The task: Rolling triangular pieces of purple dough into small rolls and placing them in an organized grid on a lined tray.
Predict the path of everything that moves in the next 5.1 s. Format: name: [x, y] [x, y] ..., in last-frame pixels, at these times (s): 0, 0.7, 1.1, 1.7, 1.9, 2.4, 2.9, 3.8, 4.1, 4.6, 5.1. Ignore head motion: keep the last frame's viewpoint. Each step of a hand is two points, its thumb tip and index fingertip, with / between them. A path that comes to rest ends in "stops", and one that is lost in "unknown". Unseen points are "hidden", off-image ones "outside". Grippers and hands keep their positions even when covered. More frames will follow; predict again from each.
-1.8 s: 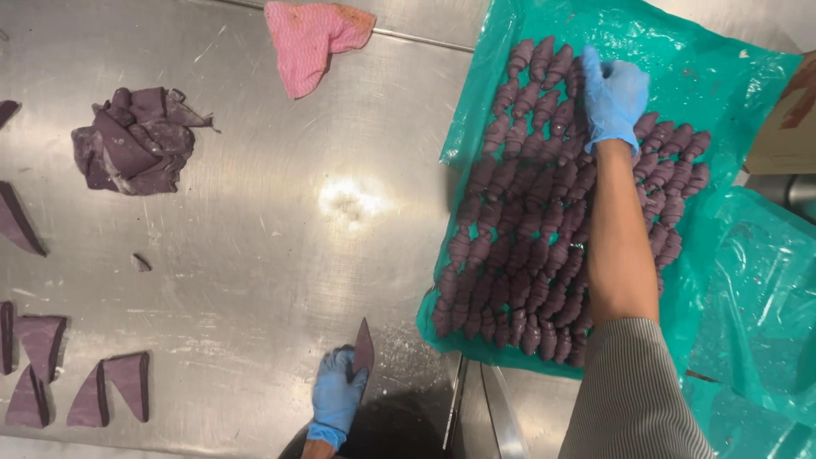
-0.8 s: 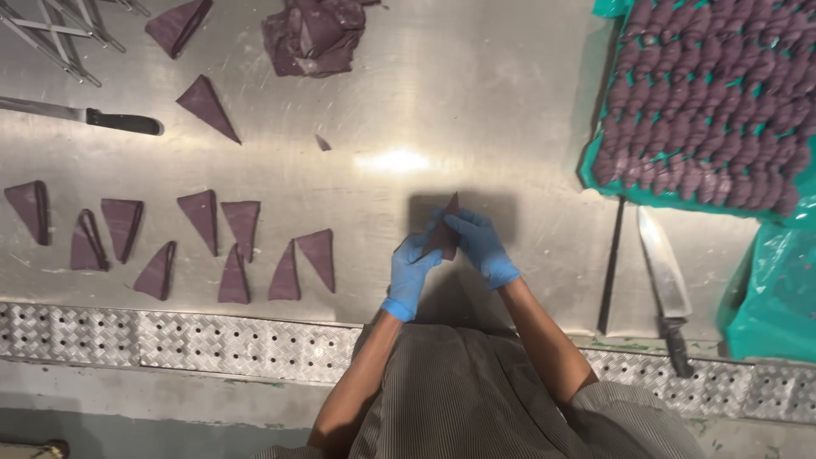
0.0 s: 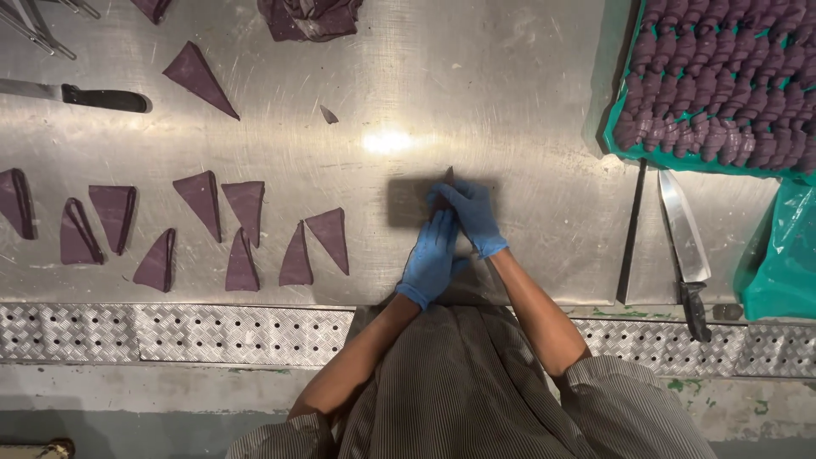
purple dough piece: [444, 195] [448, 168] [453, 180] [445, 189] [441, 193] [436, 197] [434, 194] [438, 191] [438, 193] [438, 187] [438, 185]
left hand: [466, 260]/[453, 217] [471, 263]/[459, 220] [462, 263]/[460, 222] [436, 231]/[429, 226] [433, 236]/[422, 229] [415, 230]/[422, 222] [421, 228]/[420, 223] [436, 227]/[432, 215] [427, 226]/[429, 219] [431, 220]/[435, 211] [432, 212]/[432, 194]
right hand: [443, 188]/[435, 190] [449, 81]/[441, 90] [466, 96]/[466, 78] [455, 229]/[457, 211] [456, 237]/[455, 221] [455, 233]/[451, 222] [451, 231]/[447, 221] [447, 228]/[445, 219] [447, 227]/[446, 213] [445, 222]/[446, 209] [442, 211]/[441, 193]

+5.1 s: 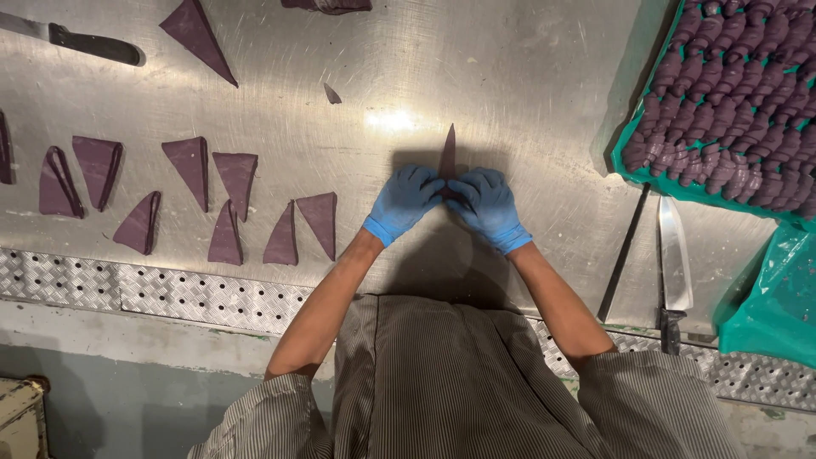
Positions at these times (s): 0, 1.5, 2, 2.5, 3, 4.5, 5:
purple dough piece: [449, 172] [500, 177] [529, 179] [558, 179] [643, 145] hidden hidden
purple dough piece: [319, 218] [319, 218] [319, 218] [319, 218] [319, 218] [316, 140] [342, 214]
left hand: [439, 199]/[441, 181] [488, 188]/[495, 162] [526, 195]/[538, 167] [549, 192]/[564, 164] [629, 136]/[649, 115] [352, 161]/[336, 140] [350, 197]/[345, 188]
right hand: [450, 200]/[452, 181] [509, 188]/[516, 139] [540, 195]/[559, 139] [569, 189]/[589, 137] [652, 144]/[654, 101] [658, 72]/[668, 61] [465, 209]/[467, 192]

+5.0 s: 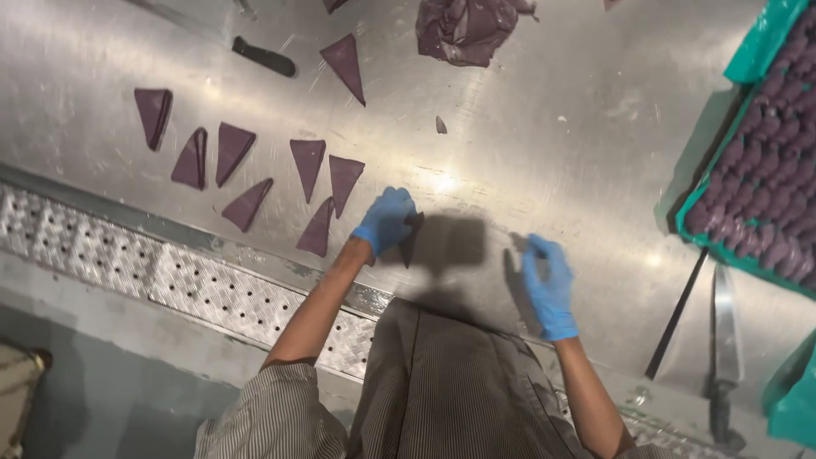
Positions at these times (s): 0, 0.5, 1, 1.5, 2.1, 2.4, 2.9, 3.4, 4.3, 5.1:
purple dough piece: [411, 235] [451, 257] [503, 286] [495, 273] [482, 255] [494, 244] [493, 235] [483, 252] stops
left hand: [408, 224]/[405, 215] [423, 316]/[433, 309] [484, 314]/[483, 277] [470, 287]/[474, 279] [483, 321]/[488, 280] [490, 324]/[493, 280] [489, 327]/[494, 287] [452, 285]/[464, 271] [455, 294]/[459, 274] [469, 294]/[465, 275]
right hand: [527, 251]/[530, 236] [425, 284]/[408, 295] [500, 292]/[492, 277] [504, 264]/[497, 252] [485, 252]/[481, 248] [504, 215]/[498, 215] [526, 150]/[520, 148] [488, 302]/[491, 280] [475, 299]/[484, 282] [474, 295]/[480, 283]

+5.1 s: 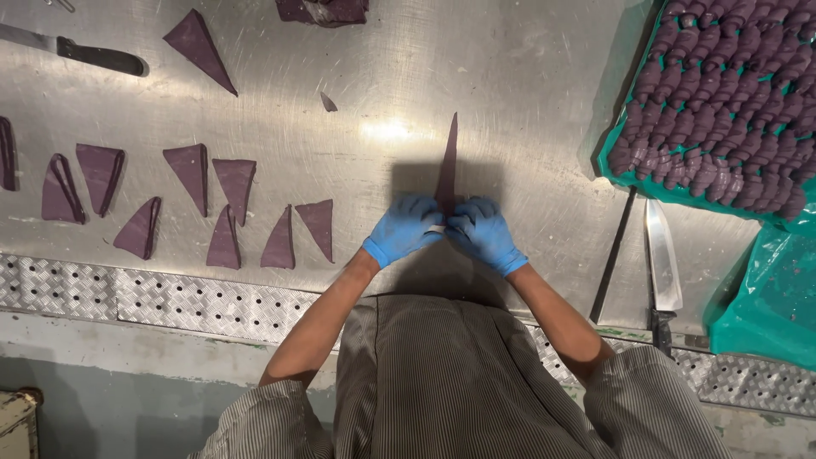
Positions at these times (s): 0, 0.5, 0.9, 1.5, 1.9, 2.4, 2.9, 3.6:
purple dough piece: [446, 182] [446, 177] [447, 177] [448, 170] [452, 161] [455, 150] [464, 158] [489, 185]
left hand: [442, 231]/[435, 214] [439, 223]/[438, 207] [434, 216]/[440, 204] [440, 204]/[441, 186] [453, 191]/[448, 169] [451, 166]/[453, 143] [468, 184]/[461, 170] [483, 198]/[493, 166]
right hand: [450, 232]/[454, 219] [449, 227]/[449, 214] [447, 223]/[451, 203] [448, 208]/[453, 186] [453, 192]/[455, 172] [477, 162]/[491, 128] [480, 172]/[477, 123] [508, 195]/[514, 140]

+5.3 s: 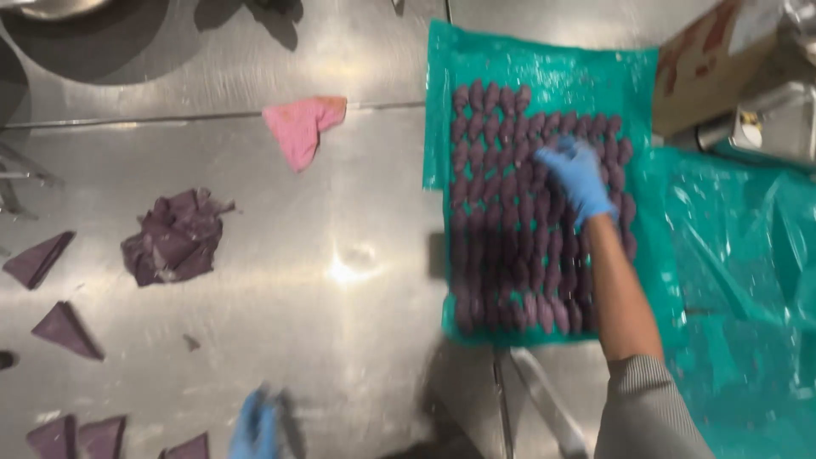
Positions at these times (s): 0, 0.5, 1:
purple dough piece: [551, 148] [537, 64] hidden
right hand: [537, 156]/[547, 155] [526, 63]/[545, 75] unknown

